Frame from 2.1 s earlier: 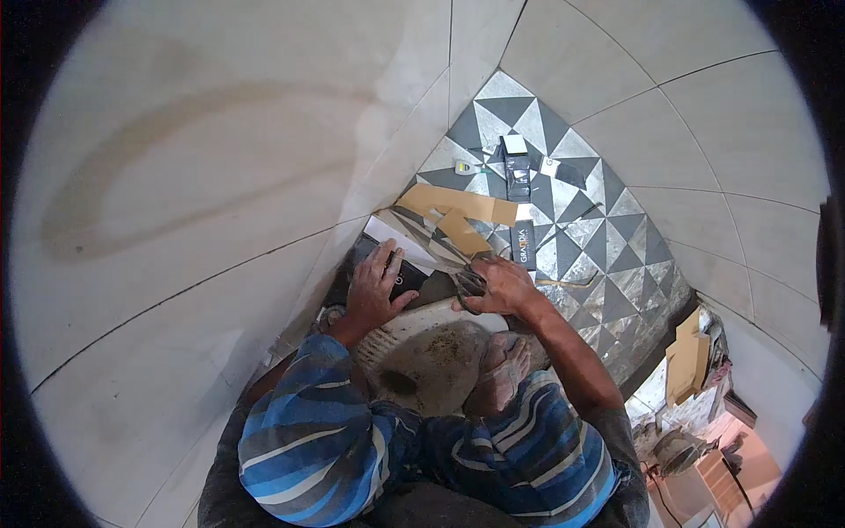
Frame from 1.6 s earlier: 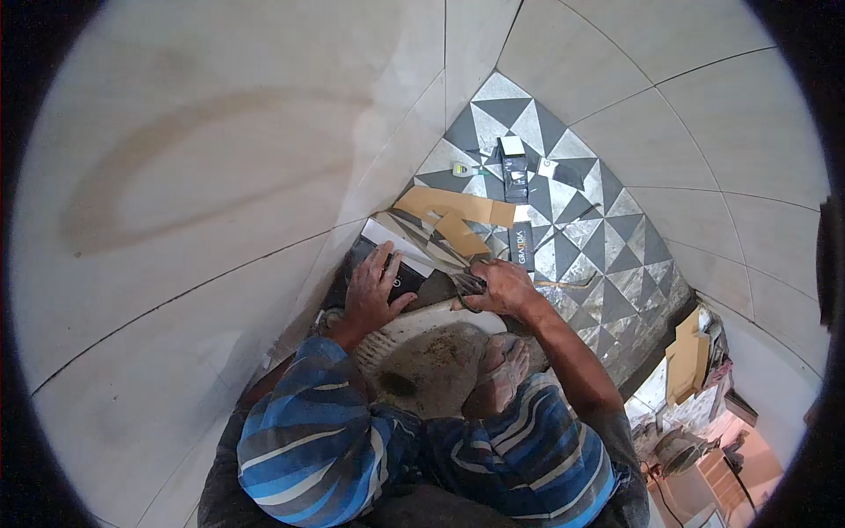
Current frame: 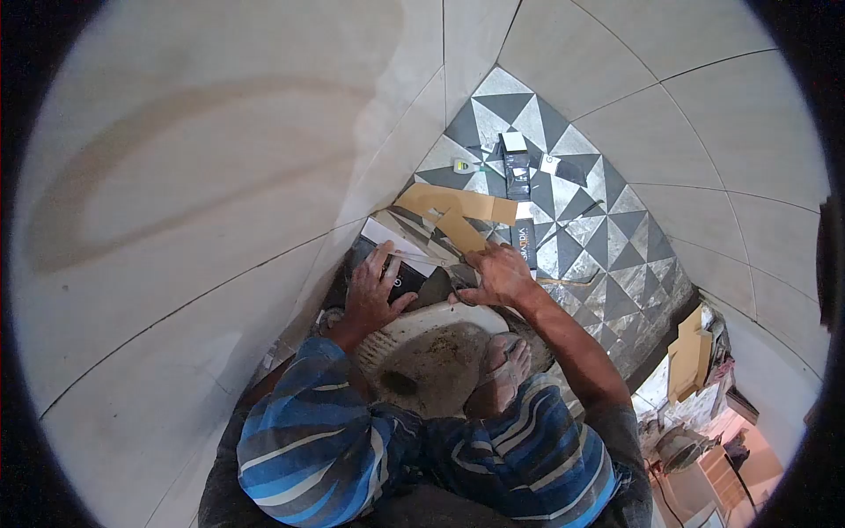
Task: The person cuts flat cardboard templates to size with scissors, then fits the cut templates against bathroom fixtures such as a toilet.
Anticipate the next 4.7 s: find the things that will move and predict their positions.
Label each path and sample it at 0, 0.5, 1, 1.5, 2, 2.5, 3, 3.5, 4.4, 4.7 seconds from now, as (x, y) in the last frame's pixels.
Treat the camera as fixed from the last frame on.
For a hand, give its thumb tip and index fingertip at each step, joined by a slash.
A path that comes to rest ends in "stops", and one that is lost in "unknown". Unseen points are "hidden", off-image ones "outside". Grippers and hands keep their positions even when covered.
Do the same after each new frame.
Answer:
right hand: (460, 298)/(472, 258) (463, 295)/(472, 262) (464, 295)/(472, 261) (461, 299)/(472, 268) (456, 299)/(470, 271) (450, 300)/(467, 270) (454, 297)/(468, 266) (451, 296)/(467, 267) (445, 295)/(463, 266) (446, 289)/(460, 265)

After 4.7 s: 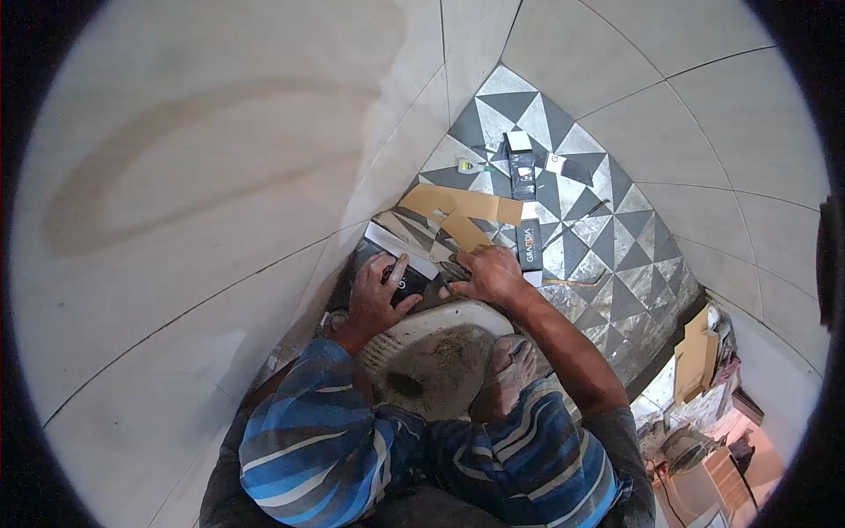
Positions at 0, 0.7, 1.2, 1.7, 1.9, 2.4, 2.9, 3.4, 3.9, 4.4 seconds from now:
metal scissors with dark handles: (440, 265) (450, 249) (450, 259) (469, 261) (473, 262) (478, 262) (470, 270) (443, 264) stops
left hand: (418, 300)/(406, 260) (417, 299)/(407, 258) (421, 299)/(424, 261) (429, 304)/(436, 263) (429, 308)/(439, 265) (429, 303)/(444, 267) (429, 304)/(441, 267) (419, 308)/(407, 271) stops
right hand: (450, 292)/(464, 267) (451, 278)/(469, 255) (451, 291)/(472, 261) (462, 285)/(480, 263) (466, 287)/(482, 264) (471, 289)/(485, 261) (467, 299)/(481, 265) (452, 302)/(465, 254) (455, 299)/(466, 254) (450, 297)/(463, 265)

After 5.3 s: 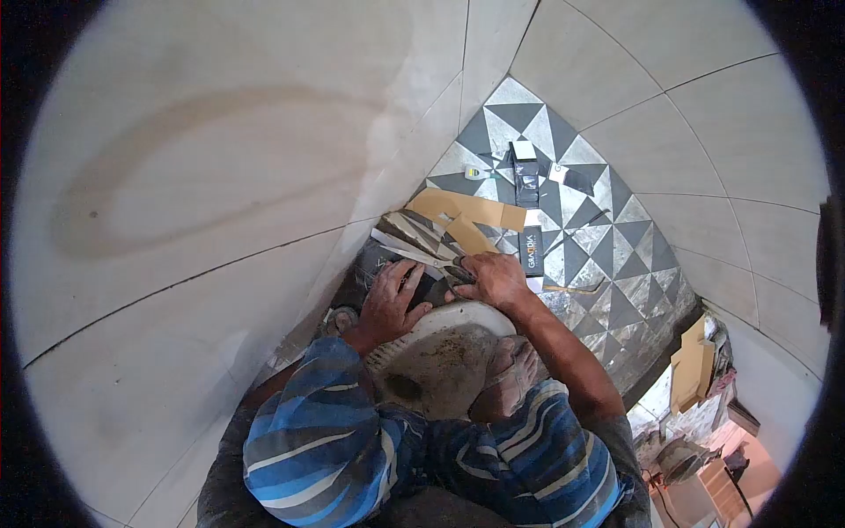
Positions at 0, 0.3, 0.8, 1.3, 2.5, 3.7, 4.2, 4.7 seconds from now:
left hand: (429, 306)/(421, 267) (430, 306)/(423, 267) (431, 306)/(424, 265) (432, 305)/(426, 265) (429, 301)/(421, 262) (424, 291)/(411, 252) (416, 285)/(402, 248) unknown

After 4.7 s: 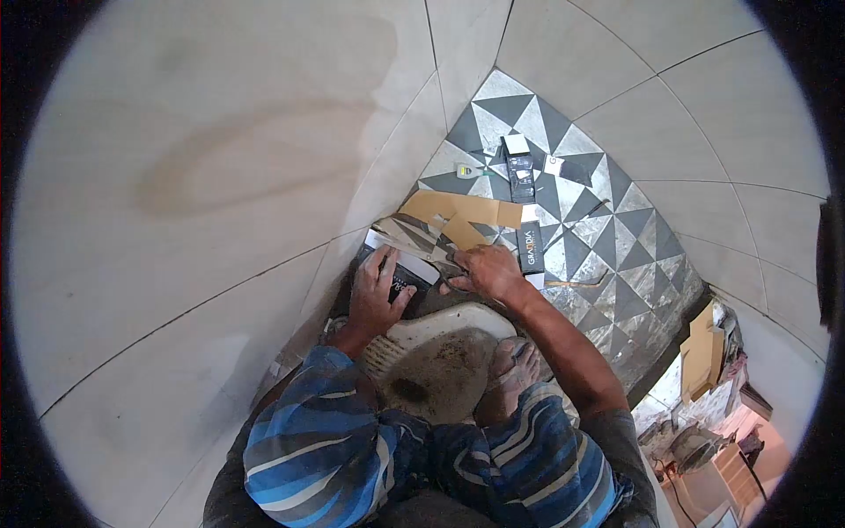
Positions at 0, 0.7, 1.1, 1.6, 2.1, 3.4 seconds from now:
metal scissors with dark handles: (441, 261) (469, 247) (484, 263) (483, 262) (537, 253) (562, 270)
right hand: (449, 288)/(465, 265) (470, 263)/(481, 253) (475, 282)/(488, 269) (476, 283)/(489, 270) (530, 273)/(545, 266) (488, 236)/(502, 231)

